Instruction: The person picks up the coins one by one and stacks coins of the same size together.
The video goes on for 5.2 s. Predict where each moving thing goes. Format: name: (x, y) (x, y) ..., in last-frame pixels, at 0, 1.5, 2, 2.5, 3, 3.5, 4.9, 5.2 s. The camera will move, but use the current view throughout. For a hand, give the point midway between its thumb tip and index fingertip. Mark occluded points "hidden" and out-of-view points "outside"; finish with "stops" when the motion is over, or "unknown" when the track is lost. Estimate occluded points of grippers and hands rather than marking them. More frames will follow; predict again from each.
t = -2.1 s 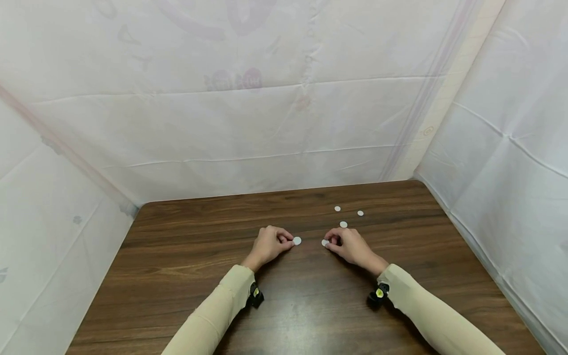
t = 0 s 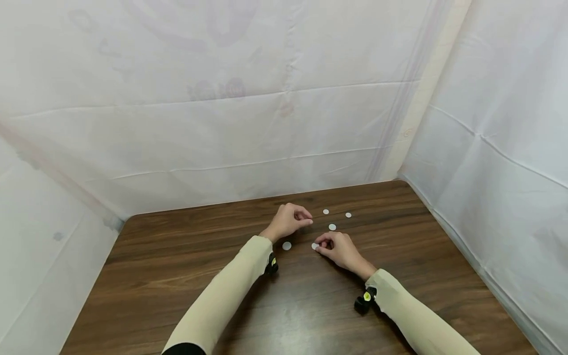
medium silver coin: (332, 227) (332, 226) (332, 228) (332, 227) (331, 224) (331, 222) (323, 219) (319, 220)
left hand: (305, 221) (326, 225) (326, 227) (325, 227) (325, 224) (324, 223) (316, 219) (312, 221)

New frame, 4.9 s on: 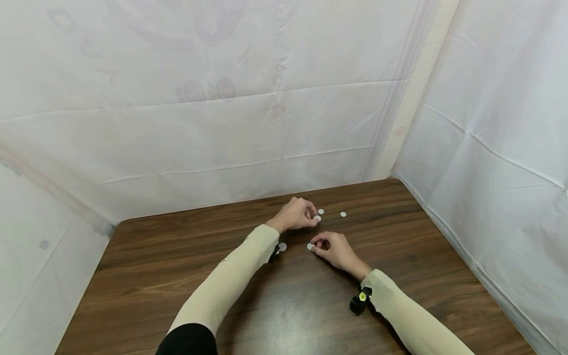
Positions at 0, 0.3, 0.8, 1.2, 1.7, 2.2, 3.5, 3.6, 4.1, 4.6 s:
medium silver coin: (318, 219) (314, 219) (310, 224) (307, 228) (304, 235) (304, 241) (309, 245) stops
left hand: (311, 219) (307, 221) (302, 225) (299, 230) (297, 236) (297, 242) stops

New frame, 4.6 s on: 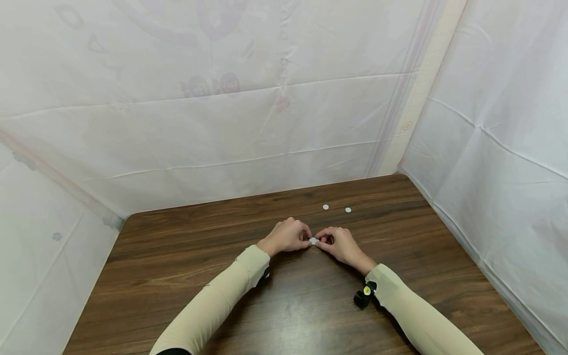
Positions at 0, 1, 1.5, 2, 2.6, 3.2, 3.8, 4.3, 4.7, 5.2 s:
right hand: (308, 242) (311, 241) (312, 241) (312, 241) (312, 240) (312, 241) (312, 241) (312, 241) (314, 237) (325, 223)

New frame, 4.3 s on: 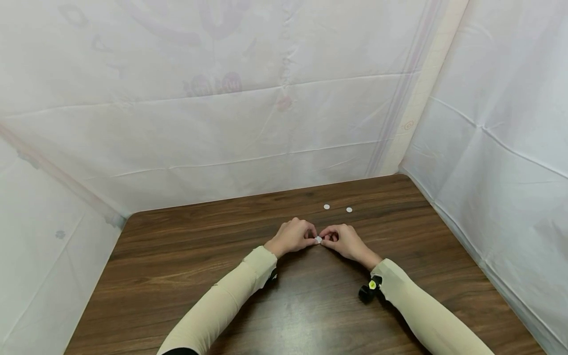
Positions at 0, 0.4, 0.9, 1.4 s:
right hand: (313, 240) (315, 237) (326, 223) (338, 211)

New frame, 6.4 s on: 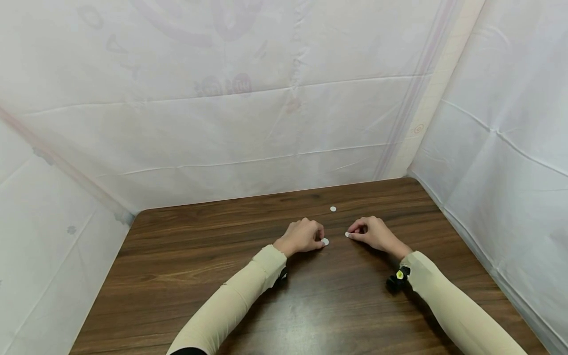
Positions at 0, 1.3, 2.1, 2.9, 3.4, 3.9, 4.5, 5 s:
left hand: (316, 244) (319, 237) (321, 220) (323, 209) (324, 210) stops

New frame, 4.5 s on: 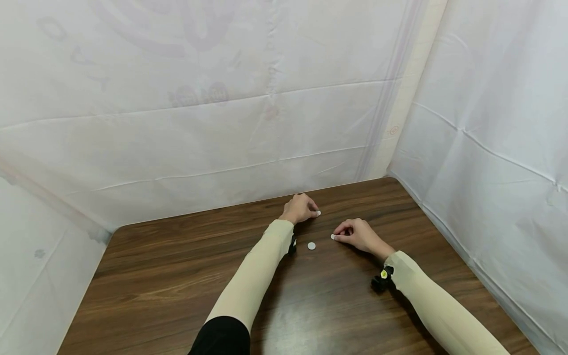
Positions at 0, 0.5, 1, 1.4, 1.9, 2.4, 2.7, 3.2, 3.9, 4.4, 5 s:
small silver coin: (318, 213) (318, 213) (318, 213) (320, 214) (323, 215) (324, 221) (325, 226) (327, 230) (330, 234) (332, 235) (334, 236)
left hand: (312, 213) (312, 213) (312, 213) (313, 214) (317, 216) (318, 222) (319, 227) (321, 231) (323, 235) stops

